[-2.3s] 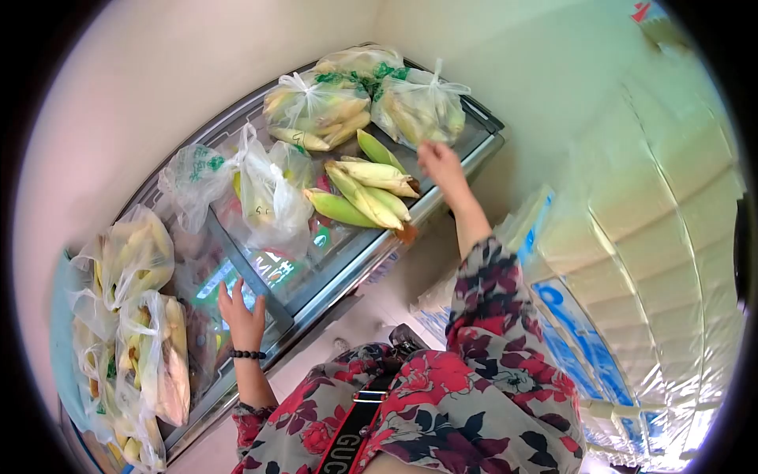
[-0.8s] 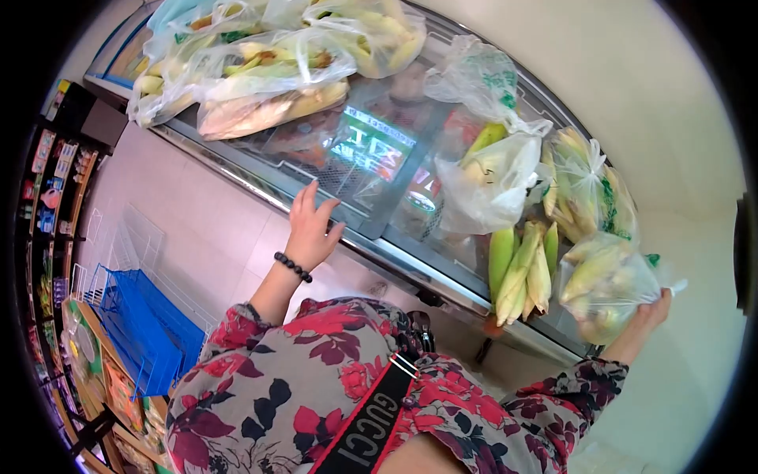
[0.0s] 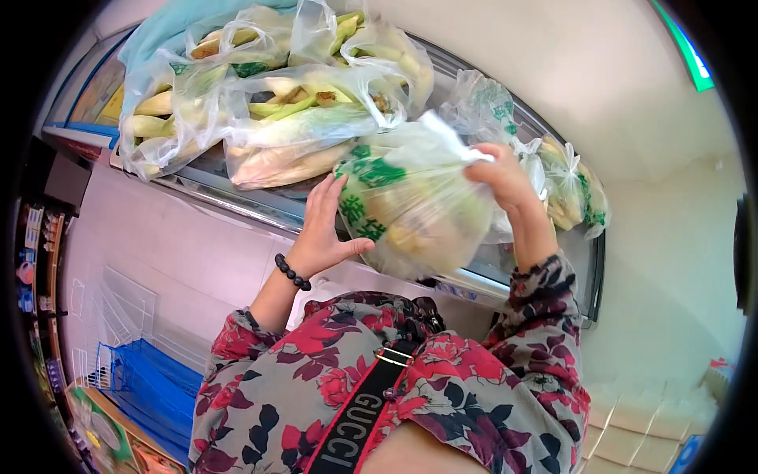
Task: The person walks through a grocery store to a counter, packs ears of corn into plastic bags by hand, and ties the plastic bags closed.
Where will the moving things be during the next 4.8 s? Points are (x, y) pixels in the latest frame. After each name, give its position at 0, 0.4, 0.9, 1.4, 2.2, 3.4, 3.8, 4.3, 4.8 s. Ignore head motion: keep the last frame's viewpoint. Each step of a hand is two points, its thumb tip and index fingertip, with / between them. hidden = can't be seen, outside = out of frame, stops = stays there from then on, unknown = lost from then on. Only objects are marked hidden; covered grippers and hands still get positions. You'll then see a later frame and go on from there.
clear plastic bag of corn with green print: (415, 199) (420, 200) (444, 214) (459, 214) (455, 216) (437, 219) (433, 218) (437, 220) (441, 216)
left hand: (372, 246)/(343, 178) (407, 204)/(400, 153) (441, 179)/(437, 169) (480, 168)/(478, 156) (485, 175)/(481, 167) (483, 184)/(478, 177) (478, 187)/(471, 183) (477, 187)/(466, 185) (476, 176)/(466, 173)
right hand: (467, 169)/(461, 158) (455, 183)/(467, 173) (471, 223)/(471, 213) (510, 159)/(506, 157) (505, 178)/(500, 178) (490, 193)/(495, 192) (479, 193)/(485, 191) (481, 196)/(485, 192) (485, 187)/(489, 181)

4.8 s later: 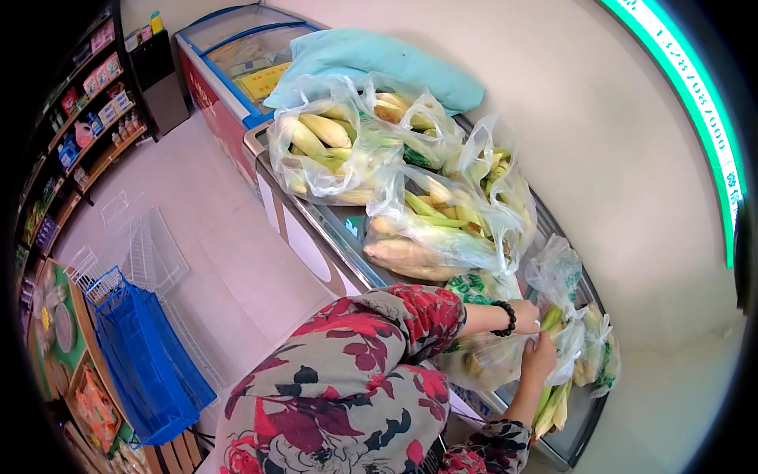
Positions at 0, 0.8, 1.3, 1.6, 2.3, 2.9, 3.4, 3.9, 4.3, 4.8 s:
clear plastic bag of corn with green print: (488, 346) (485, 326) (496, 319) (488, 311) (491, 323) (511, 310) (509, 312) (512, 314) (509, 315) (506, 318)
left hand: (534, 326)/(526, 320) (542, 279)/(545, 268) (581, 226)/(584, 223) (558, 242)/(573, 230) (439, 346)/(456, 315) (487, 324)/(506, 298) (466, 343)/(472, 334) (497, 321)/(525, 314) (481, 326)/(493, 330) (464, 353)/(499, 331)
right hand: (535, 339)/(541, 335) (550, 369)/(546, 366) (550, 383)/(545, 383) (536, 341)/(561, 338) (482, 382)/(517, 370) (490, 363)/(518, 359) (539, 341)/(554, 329) (529, 351)/(543, 339) (527, 350)/(526, 348) (519, 327)/(523, 321)

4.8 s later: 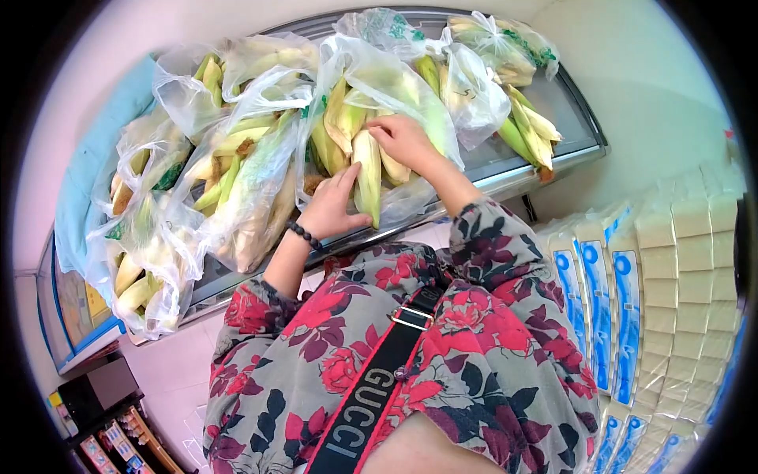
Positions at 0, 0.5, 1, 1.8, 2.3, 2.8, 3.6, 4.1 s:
clear plastic bag of corn with green print: (377, 133) (372, 140) (370, 141) (364, 136) stops
empty crumpled plastic bag with green print: (381, 31) (381, 31) (381, 31) (381, 31) (381, 31) (376, 33) (547, 78) (551, 96)
left hand: (365, 217)/(359, 163) (366, 225)/(375, 199) (378, 222)/(376, 190) (368, 227)/(369, 210) (368, 238)/(346, 218) (334, 222)/(299, 210) (332, 199)/(325, 192) (345, 191)/(344, 188)
right hand: (368, 134)/(369, 123) (405, 208)/(411, 190) (453, 187)/(459, 188) (486, 173)/(485, 172) (478, 88)/(477, 79) (410, 53)/(423, 33) (557, 98)/(572, 99) (362, 85)/(370, 51)

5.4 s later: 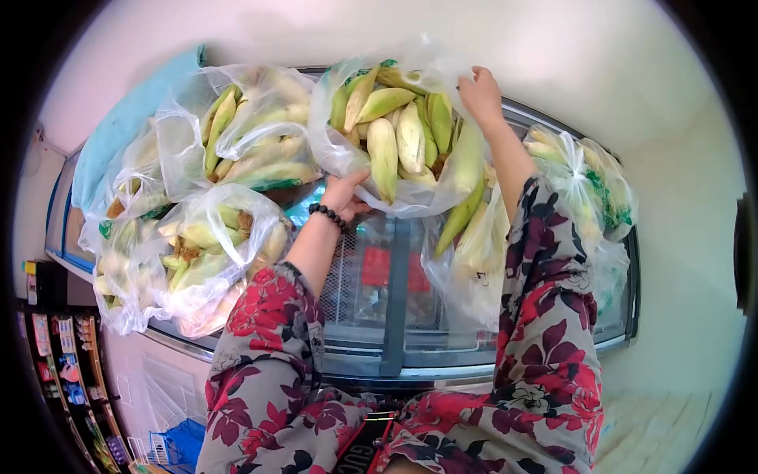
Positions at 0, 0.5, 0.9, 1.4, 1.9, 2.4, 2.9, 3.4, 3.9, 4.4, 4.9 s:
clear plastic bag of corn marked 15: (568, 178) (568, 178) (568, 178) (568, 178) (568, 178) (568, 178) (568, 178) (568, 178) (554, 187) (623, 171) (380, 347)
bunch of loose corn ears: (553, 322) (553, 322) (553, 322) (552, 320) (567, 297) (585, 269) stops
whitish plastic bag with a few corn ears: (474, 251) (474, 251) (474, 251) (474, 251) (474, 251) (474, 251) (528, 290) (537, 304) stops
left hand: (365, 169)/(363, 166) (331, 324)/(336, 308) (314, 366)/(314, 350) (388, 372)/(382, 350) (387, 368)/(379, 349) (428, 346)/(414, 311) (512, 336)/(521, 291) (481, 352)/(487, 331) (388, 363)/(382, 350) (392, 371)/(380, 353) (266, 408)/(258, 397)
right hand: (462, 75)/(471, 70) (453, 327)/(459, 314) (458, 375)/(469, 364) (519, 357)/(548, 339) (567, 322)/(587, 301) (515, 320)/(552, 279) (564, 325)/(559, 331) (585, 191)/(596, 190) (582, 161)/(577, 168) (685, 134)/(672, 126) (468, 274)/(443, 255)

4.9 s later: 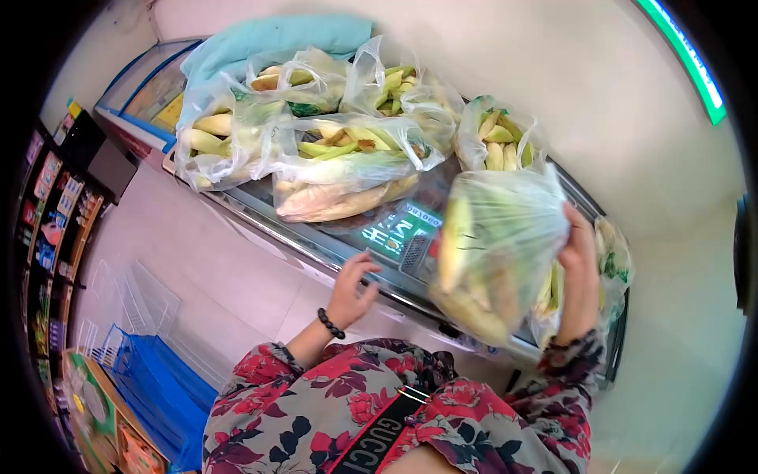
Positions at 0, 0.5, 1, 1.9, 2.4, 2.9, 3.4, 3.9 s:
clear plastic bag of corn marked 15: (497, 249) (429, 250) (442, 260) (445, 252) (434, 248) (448, 247) (442, 239) (449, 256)
left hand: (375, 285)/(377, 269) (349, 270)/(350, 256) (450, 229)/(447, 216) (460, 213)/(463, 209) (409, 176)/(406, 178) (436, 172)/(442, 172) (366, 263)/(392, 253) (408, 245)/(429, 230)
right hand: (565, 202)/(553, 196) (457, 245)/(462, 251) (483, 227)/(487, 221) (531, 238)/(522, 236) (541, 242)/(534, 241) (543, 277)/(538, 275) (448, 270)/(454, 267) (495, 250)/(500, 240)

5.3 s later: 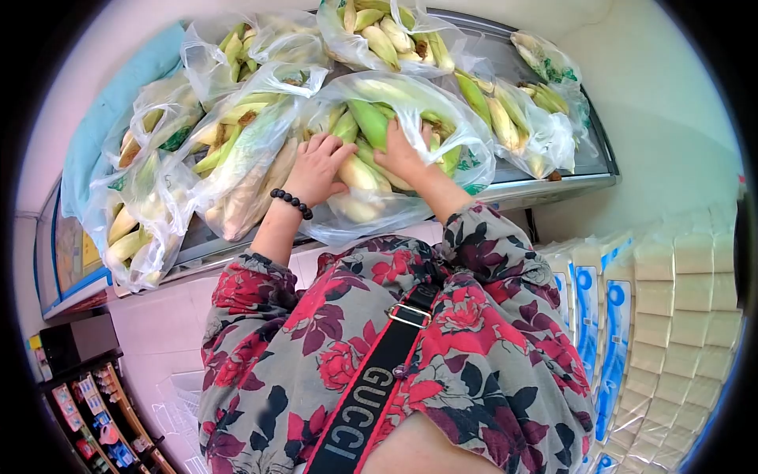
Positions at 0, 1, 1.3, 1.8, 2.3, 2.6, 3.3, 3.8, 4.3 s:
clear plastic bag of corn marked 15: (391, 152) (418, 143) (426, 125) stops
left hand: (341, 188)/(351, 152) (395, 161)/(405, 142) (347, 175)/(355, 151) (285, 254)/(279, 221) (307, 265)/(317, 229) (317, 276)/(335, 250) (272, 293)/(275, 265) (224, 228)/(217, 200) (207, 235)/(210, 203)
right hand: (376, 149)/(393, 123) (451, 188)/(469, 182) (474, 218)/(485, 210) (443, 286)/(443, 290) (384, 435)/(388, 437) (346, 430)/(346, 432) (347, 453)/(351, 457) (361, 394)/(363, 396) (340, 373)/(344, 376)

